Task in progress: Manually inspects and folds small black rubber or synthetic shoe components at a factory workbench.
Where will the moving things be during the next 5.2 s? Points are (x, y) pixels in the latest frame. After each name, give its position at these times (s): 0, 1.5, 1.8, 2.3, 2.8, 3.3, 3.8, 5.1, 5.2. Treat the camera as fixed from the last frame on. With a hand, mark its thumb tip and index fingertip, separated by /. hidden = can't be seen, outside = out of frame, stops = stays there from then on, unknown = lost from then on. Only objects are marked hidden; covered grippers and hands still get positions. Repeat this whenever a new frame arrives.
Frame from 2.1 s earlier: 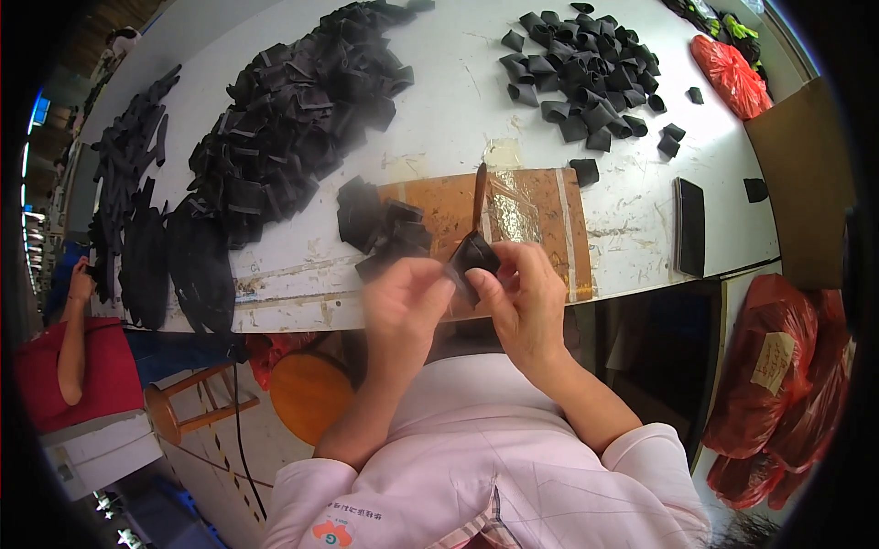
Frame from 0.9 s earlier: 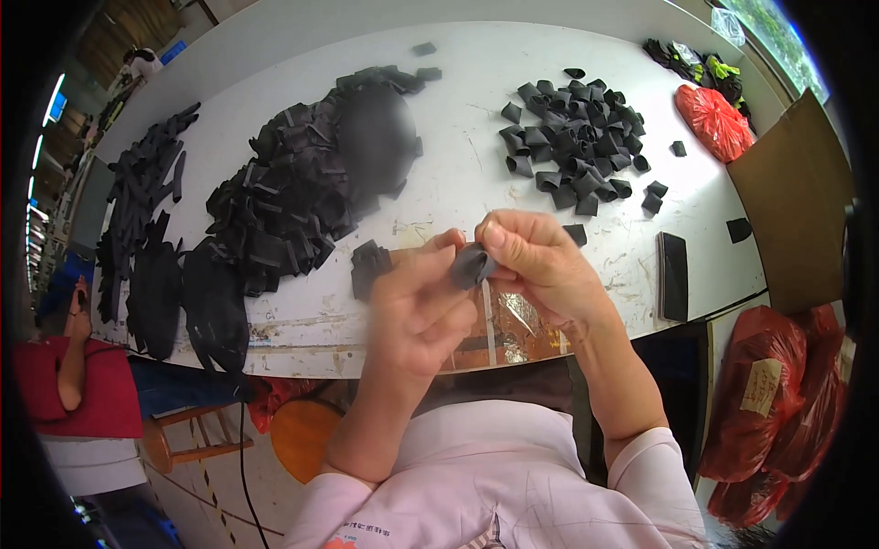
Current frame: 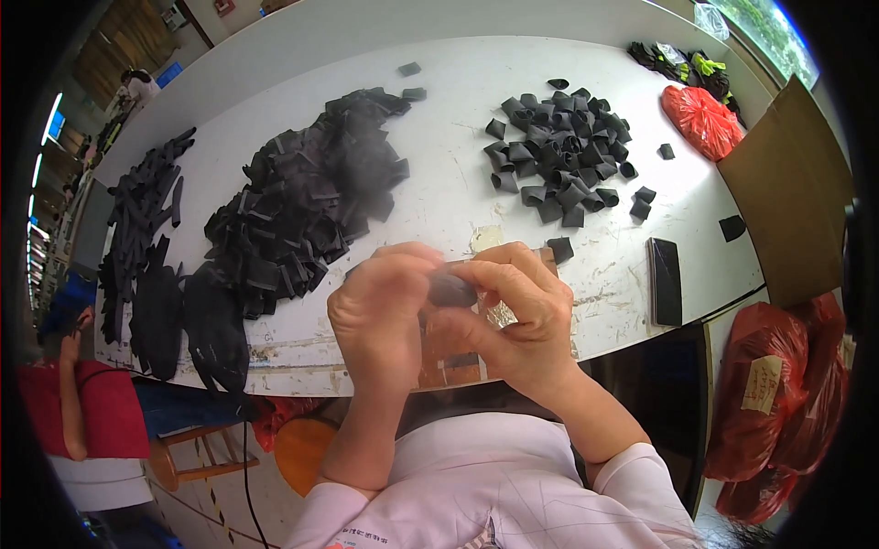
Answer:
black folded shoe piece: (452, 290) (604, 250) stops
black folded shoe piece: hidden (348, 293) (418, 352) (439, 387) (438, 384) (448, 332) (459, 343) (452, 290) (457, 289)
left hand: (422, 280)/(428, 270) (346, 309)/(344, 304) (385, 359)/(403, 335) (421, 380)/(426, 371) (419, 372)/(424, 367) (441, 348)/(439, 344) (442, 338)/(442, 328) (432, 279)/(428, 252) (442, 279)/(438, 248)
right hand: (446, 312)/(459, 277) (410, 351)/(411, 349) (431, 348)/(429, 341) (447, 374)/(443, 370) (445, 374)/(447, 364) (456, 351)/(455, 341) (477, 339)/(476, 348) (454, 264)/(462, 294) (459, 262)/(464, 280)

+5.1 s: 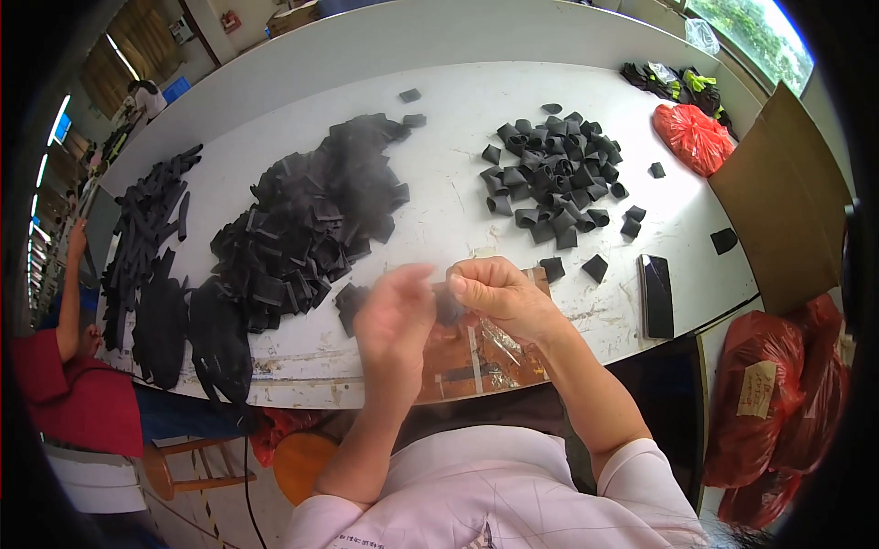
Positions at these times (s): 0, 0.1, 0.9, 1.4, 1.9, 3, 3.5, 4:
black folded shoe piece: (448, 303) (452, 301) (445, 291) (441, 298) (444, 315) (485, 291) (484, 332) hidden
left hand: (429, 293)/(426, 269) (437, 291)/(434, 263) (408, 291)/(414, 280) (411, 301)/(411, 299) (413, 320)/(414, 310) (472, 324)/(463, 311) (474, 343)/(472, 336) (349, 311)/(338, 303)
right hand: (449, 278)/(457, 307) (454, 277)/(459, 294) (465, 318)/(464, 273) (454, 319)/(451, 283) (458, 315)/(457, 296) (514, 297)/(496, 327) (496, 354)/(497, 340) (578, 227)/(577, 226)

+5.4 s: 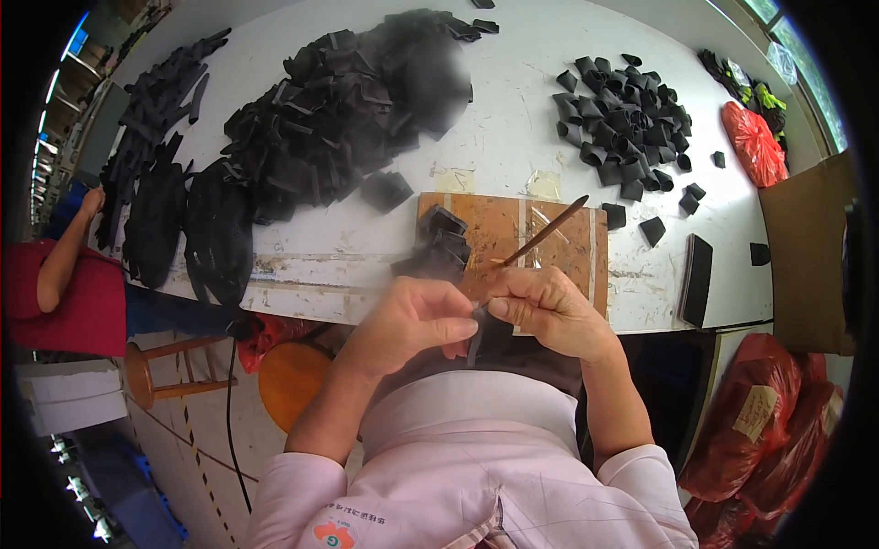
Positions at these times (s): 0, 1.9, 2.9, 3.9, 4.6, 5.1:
black folded shoe piece: (483, 334) (535, 221) (567, 229) hidden (596, 345) (608, 363)
left hand: (473, 323)/(470, 321) (498, 203)/(522, 182) (534, 223)/(534, 194) (581, 533)/(651, 498) (585, 496)/(615, 472) (579, 465)/(604, 436)
right hand: (489, 310)/(483, 307) (555, 185)/(549, 230) (533, 242)/(557, 235) (580, 370)/(577, 369) (582, 351)/(575, 352) (584, 362)/(581, 367)

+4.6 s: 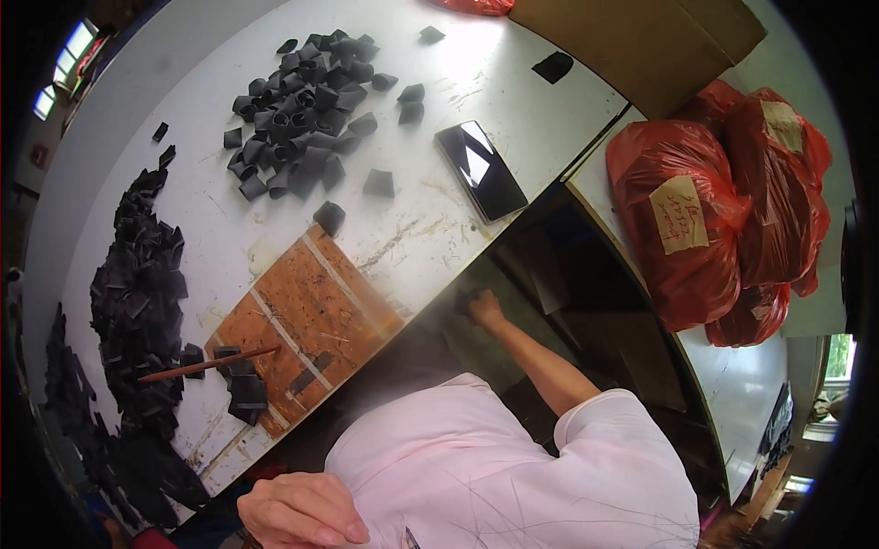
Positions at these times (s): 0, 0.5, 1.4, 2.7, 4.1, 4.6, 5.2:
black folded shoe piece: (471, 296) (486, 309) (520, 260) (567, 78) stops
black folded shoe piece: hidden hidden hidden (251, 371) (259, 381) (246, 389) (227, 390)
left hand: outside/(342, 530) (350, 517)/(361, 482) (380, 486)/(390, 456) (253, 381)/(235, 373) (249, 390)/(252, 386) (244, 395)/(242, 397) (212, 386)/(206, 378)
right hand: (479, 302)/(476, 306) (484, 312)/(487, 316) (523, 256)/(524, 257) (315, 386)/(304, 383) (248, 353)/(253, 360) (256, 390)/(246, 385) (218, 369)/(235, 387)

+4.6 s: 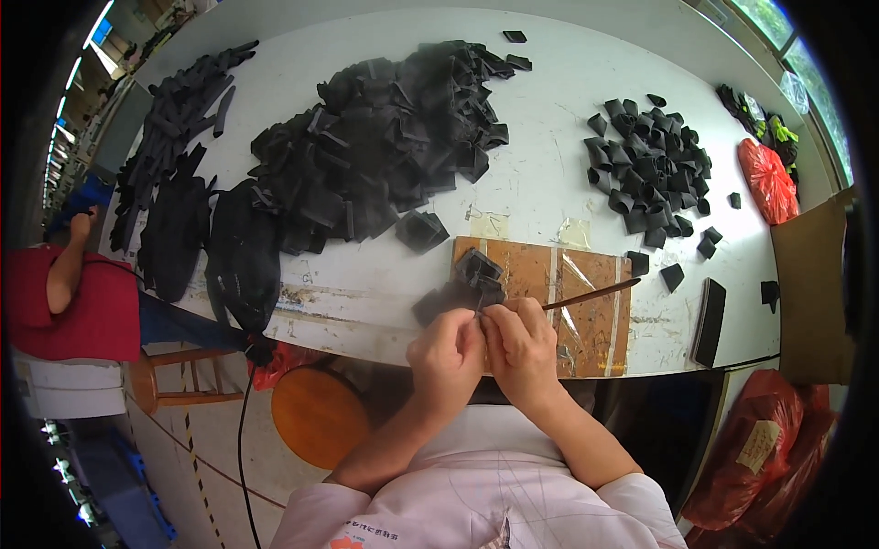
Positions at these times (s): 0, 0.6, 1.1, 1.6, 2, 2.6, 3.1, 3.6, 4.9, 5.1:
black folded shoe piece: (481, 314) (581, 334) (595, 282) (582, 270) (574, 281) (590, 271) hidden hidden hidden hidden
black folded shoe piece: (418, 232) (418, 232) (418, 232) (418, 232) (418, 232) (418, 232) (421, 225) (502, 359) (521, 359) (528, 328)
left hand: (470, 316)/(469, 317) (553, 313)/(561, 303) (577, 265)/(580, 222) (542, 257)/(555, 254) (571, 282)/(569, 275) (541, 274)/(528, 267) (410, 236)/(403, 234) (463, 304)/(485, 315) (518, 353)/(514, 349) (518, 336)/(513, 330)
right hand: (488, 323)/(489, 313) (607, 317)/(588, 338) (612, 265)/(599, 267) (586, 287)/(609, 267) (589, 292)/(603, 279) (605, 279)/(614, 280) (521, 334)/(517, 335) (509, 359)/(519, 309) (518, 369)/(533, 348) (533, 344)/(539, 336)

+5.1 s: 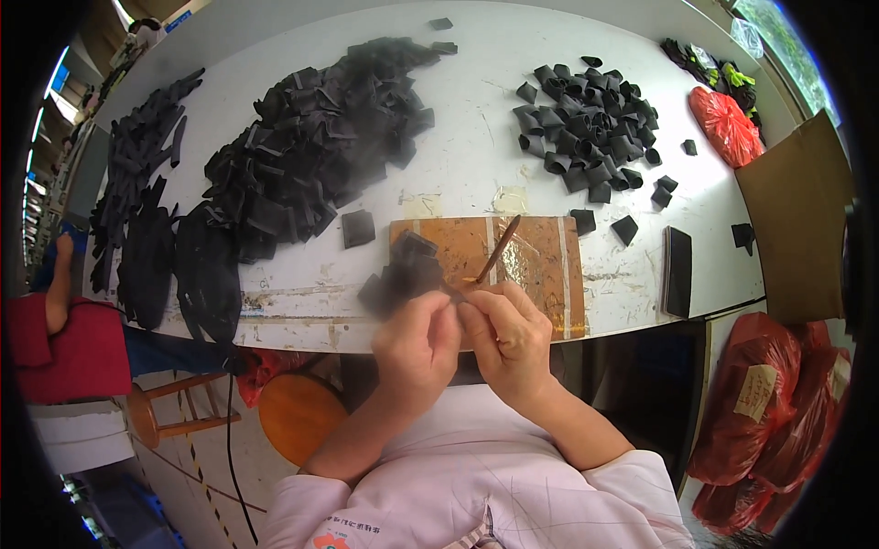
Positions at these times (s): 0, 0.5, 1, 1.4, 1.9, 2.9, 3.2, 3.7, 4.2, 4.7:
black folded shoe piece: (456, 296) (474, 304) (482, 305) (509, 251) (519, 235) (625, 92) hidden hidden hidden hidden
black folded shoe piece: (357, 228) (357, 228) (357, 228) (357, 228) (357, 228) (357, 228) (372, 230) (448, 295) (446, 302) (458, 287)
left hand: (450, 307)/(444, 301) (467, 310)/(460, 307) (473, 310)/(473, 294) (463, 231)/(473, 222) (510, 230)/(518, 210) (358, 224)/(342, 212) (363, 234)/(358, 232) (426, 298)/(430, 287) (438, 303)/(438, 296) (446, 296)/(441, 286)
right hand: (467, 312)/(470, 304) (472, 315)/(482, 299) (495, 294)/(494, 295) (530, 210)/(526, 255) (510, 258)/(529, 208) (620, 160)/(597, 180) (462, 297)/(454, 320) (460, 272)/(450, 281) (453, 285)/(448, 292) (473, 295)/(472, 287)

